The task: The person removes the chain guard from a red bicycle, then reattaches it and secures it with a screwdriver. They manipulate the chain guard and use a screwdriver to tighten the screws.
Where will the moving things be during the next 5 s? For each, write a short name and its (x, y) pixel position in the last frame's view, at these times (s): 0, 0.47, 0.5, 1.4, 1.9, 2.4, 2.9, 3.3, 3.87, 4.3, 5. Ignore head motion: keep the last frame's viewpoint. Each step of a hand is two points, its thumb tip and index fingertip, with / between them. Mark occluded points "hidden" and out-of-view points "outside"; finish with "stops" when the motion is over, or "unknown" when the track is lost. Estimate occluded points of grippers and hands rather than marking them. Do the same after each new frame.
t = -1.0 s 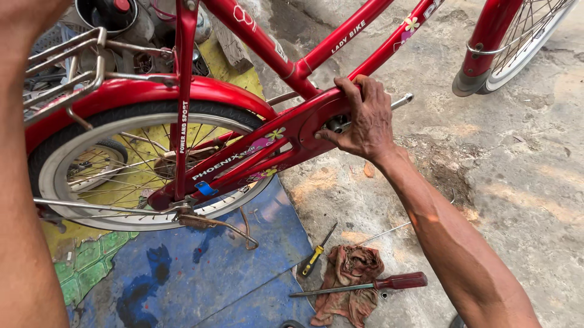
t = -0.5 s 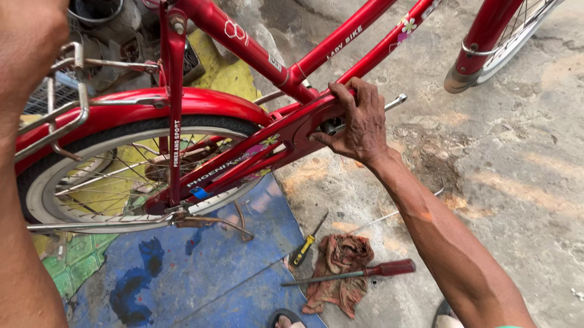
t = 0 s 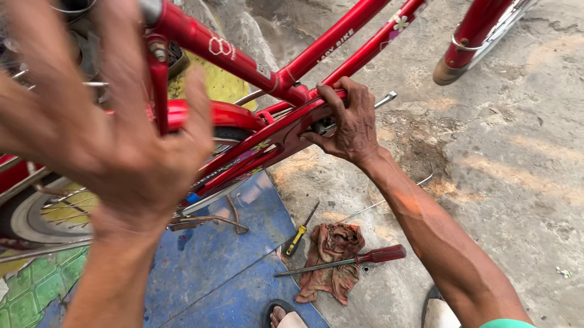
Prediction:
red bicycle chain guard: (281, 138) (294, 124) (296, 123) (299, 119) (298, 119) (303, 119) (302, 118) (302, 119) (301, 119) (298, 120) (293, 124)
left hand: (163, 94)/(111, 27) (299, 132)/(283, 101) (302, 131)/(286, 102) (304, 133)/(288, 109) (310, 128)/(289, 104) (309, 126)/(294, 102) (311, 127)/(294, 101) (313, 125)/(294, 103) (313, 122)/(294, 105) (307, 126)/(297, 103) (293, 132)/(298, 103)
right hand: (305, 139)/(320, 86) (300, 135)/(350, 78) (301, 133)/(355, 79) (331, 128)/(340, 124) (325, 127)/(342, 123) (324, 129)/(341, 125) (326, 128)/(341, 125) (324, 128)/(340, 126) (332, 131)/(339, 125) (338, 133)/(336, 132) (333, 136)/(330, 133)

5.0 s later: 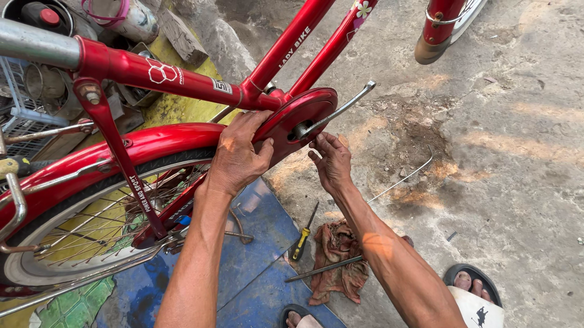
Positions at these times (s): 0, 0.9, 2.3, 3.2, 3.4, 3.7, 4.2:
left hand: (271, 142)/(271, 112) (286, 163)/(291, 140) (295, 153)/(293, 151) (287, 164)/(270, 141) (287, 165)/(270, 142) (280, 166)/(270, 141) (276, 169)/(271, 142)

